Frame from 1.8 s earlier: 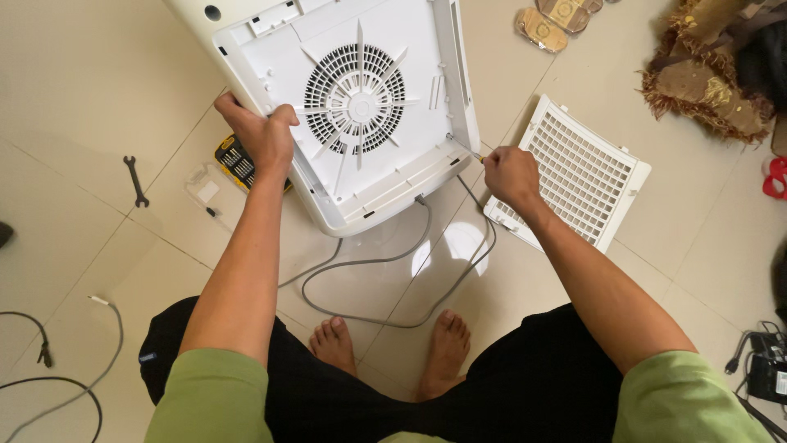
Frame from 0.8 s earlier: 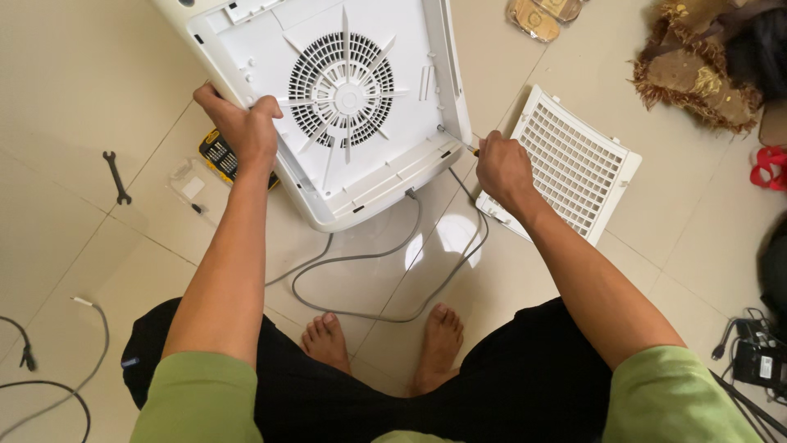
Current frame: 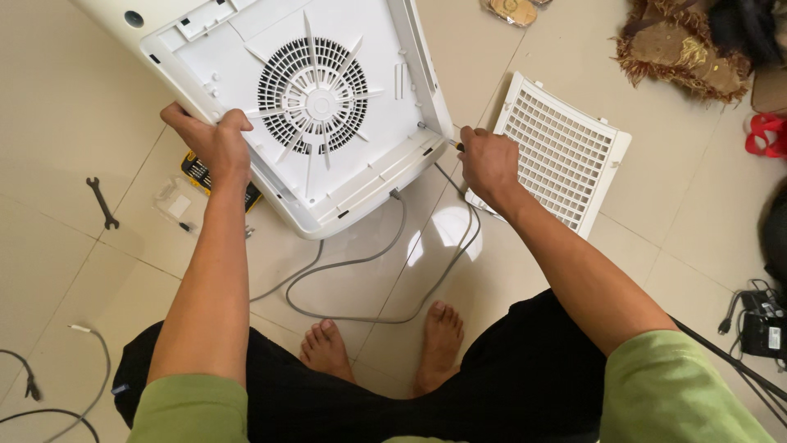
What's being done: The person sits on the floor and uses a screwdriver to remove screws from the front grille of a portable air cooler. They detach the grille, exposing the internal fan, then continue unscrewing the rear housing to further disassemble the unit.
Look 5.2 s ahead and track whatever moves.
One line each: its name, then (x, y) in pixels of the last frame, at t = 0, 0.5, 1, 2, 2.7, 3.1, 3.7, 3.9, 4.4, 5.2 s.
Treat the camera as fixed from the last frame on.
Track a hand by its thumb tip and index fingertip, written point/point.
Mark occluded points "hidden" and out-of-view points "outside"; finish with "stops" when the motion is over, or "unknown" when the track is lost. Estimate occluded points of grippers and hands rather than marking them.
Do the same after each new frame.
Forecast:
white portable air cooler: (298, 92) (301, 97) (299, 98) (297, 96) (298, 95) (297, 97) (301, 107) (319, 131) stops
black and yellow screwdriver: (457, 145) (459, 148) (457, 144) (457, 143) (459, 142) (457, 144) (466, 145) (418, 189) (366, 237) (357, 233)
left hand: (242, 120)/(194, 100) (243, 119)/(192, 97) (241, 118)/(192, 99) (241, 121)/(193, 105) (240, 122)/(193, 106) (239, 123)/(193, 108) (239, 119)/(189, 106) (245, 123)/(196, 115) (255, 128)/(204, 121) (253, 131)/(209, 125)
right hand: (458, 153)/(470, 148) (449, 153)/(471, 152) (456, 146)/(465, 140) (454, 145)/(468, 146) (453, 145)/(470, 146) (460, 141)/(467, 140) (477, 154)/(479, 146) (433, 201)/(429, 185) (375, 244)/(377, 236) (366, 230)/(359, 239)

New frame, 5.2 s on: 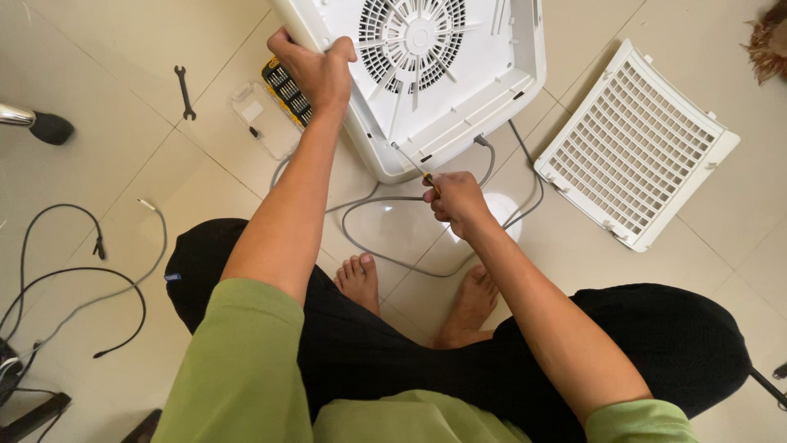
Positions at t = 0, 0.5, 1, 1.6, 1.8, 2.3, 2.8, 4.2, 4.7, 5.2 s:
white portable air cooler: (413, 62) (412, 62) (414, 30) (404, 20) (410, 32) (417, 60) (419, 60) (414, 60) (414, 62) (415, 67)
left hand: (346, 47)/(303, 31) (347, 48)/(300, 29) (354, 40)/(305, 19) (350, 36)/(300, 15) (352, 37)/(303, 16) (355, 44)/(306, 23) (353, 46)/(306, 31) (353, 48)/(307, 40) stops
right hand: (435, 176)/(425, 184) (431, 183)/(424, 187) (423, 176)/(418, 186) (429, 168)/(437, 179) (436, 165)/(425, 175) (425, 182)/(440, 203) (439, 178)/(427, 183) (439, 174)/(427, 179) (445, 188)/(442, 179) (444, 182)/(437, 184)

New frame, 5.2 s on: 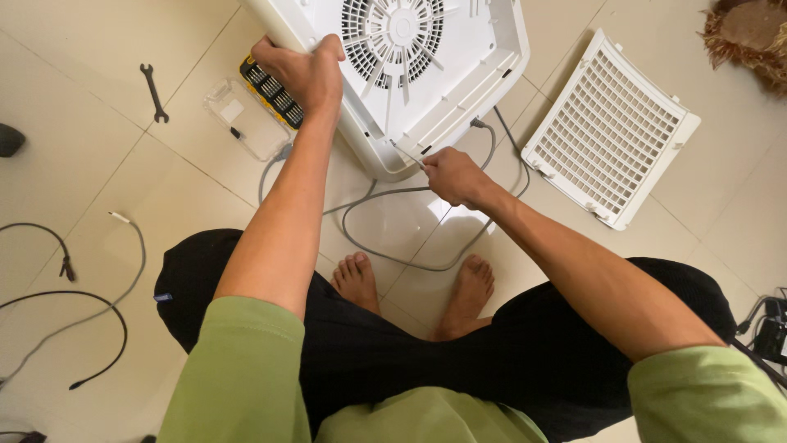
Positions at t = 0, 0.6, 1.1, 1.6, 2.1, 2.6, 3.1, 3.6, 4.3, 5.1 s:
white portable air cooler: (396, 57) (393, 52) (393, 49) (391, 35) (398, 45) (395, 40) (396, 43) (399, 43) (399, 50) outside
black and yellow screwdriver: (422, 166) (427, 165) (416, 162) (423, 164) (413, 164) (419, 168) (417, 170) (413, 167) (421, 164) (422, 141)
left hand: (334, 45)/(286, 36) (333, 46)/(285, 38) (333, 41)/(283, 30) (331, 38)/(279, 29) (338, 44)/(286, 27) (336, 46)/(286, 30) (338, 47)/(288, 32) (336, 44)/(287, 27) (338, 48)/(288, 31) (332, 10)/outside
right hand: (431, 171)/(424, 174) (434, 159)/(423, 160) (431, 182)/(429, 165) (431, 162)/(422, 160) (432, 179)/(424, 168) (427, 172)/(414, 169) (424, 173)/(418, 171) (428, 183)/(423, 170) (436, 180)/(427, 169) (437, 158)/(425, 146)

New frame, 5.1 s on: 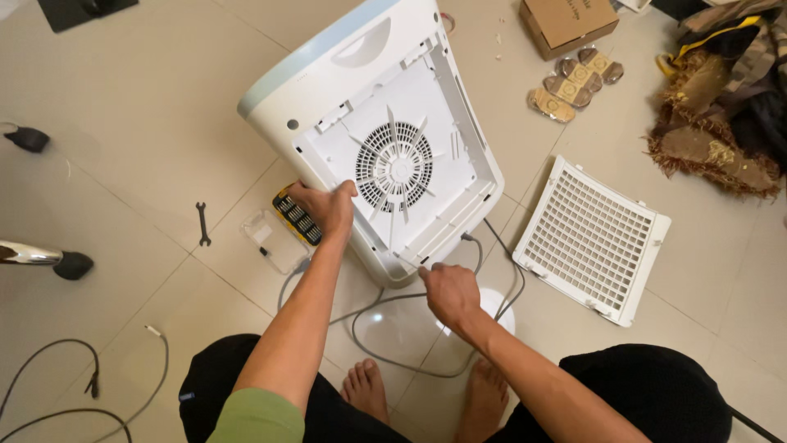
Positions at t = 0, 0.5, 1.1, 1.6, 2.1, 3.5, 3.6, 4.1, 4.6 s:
white portable air cooler: (379, 141) (380, 136) (376, 153) (375, 164) (378, 169) (392, 196) stops
right hand: (435, 283)/(424, 273) (428, 277)/(438, 286) (438, 276)/(435, 276) (422, 280)/(434, 295) (426, 283)/(431, 291) (431, 284)/(428, 268) (425, 284)/(440, 279) (430, 283)/(440, 291) (429, 282)/(437, 284)

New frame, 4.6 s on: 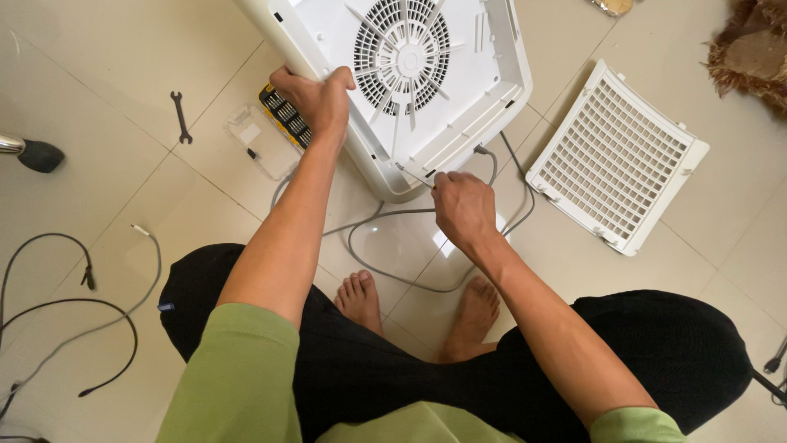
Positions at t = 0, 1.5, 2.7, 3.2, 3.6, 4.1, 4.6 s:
white portable air cooler: (398, 74) (402, 83) (403, 53) (409, 36) (408, 36) (405, 33) (406, 28)
black and yellow screwdriver: (432, 187) (430, 190) (592, 69) (567, 71) (572, 72) (575, 75) (575, 85)
left hand: (347, 76)/(304, 67) (348, 80)/(304, 71) (328, 44)/(288, 26) (324, 20)/(289, 9) (325, 18)/(290, 15) stops
right hand: (437, 192)/(446, 195) (433, 195)/(442, 196) (555, 88)/(566, 85) (534, 92)/(540, 84) (538, 86)/(544, 81) (538, 88)/(545, 87) (538, 92)/(545, 95)

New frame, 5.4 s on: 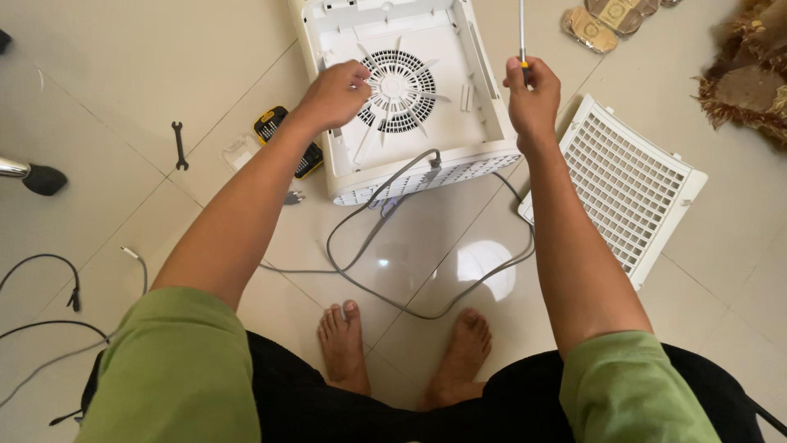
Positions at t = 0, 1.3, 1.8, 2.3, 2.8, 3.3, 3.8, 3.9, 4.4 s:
white portable air cooler: (403, 94) (405, 173) (406, 112) (407, 84) (406, 94) (403, 95) stops
black and yellow screwdriver: (523, 49) (478, 189) (473, 199) (463, 197) (452, 193) (454, 195) (458, 197) (459, 197) (463, 194)
left hand: (366, 89)/(365, 77) (397, 261)/(397, 243) (404, 179)/(399, 155) (413, 135)/(405, 117) (415, 131)/(405, 114) (416, 133)/(407, 119) stops
right hand: (511, 59)/(509, 68) (480, 210)/(474, 213) (468, 223)/(461, 225) (468, 227)/(466, 208) (462, 221)/(457, 203) (464, 222)/(454, 206) (474, 221)/(455, 207) (475, 219)/(456, 205) (468, 217)/(474, 201)

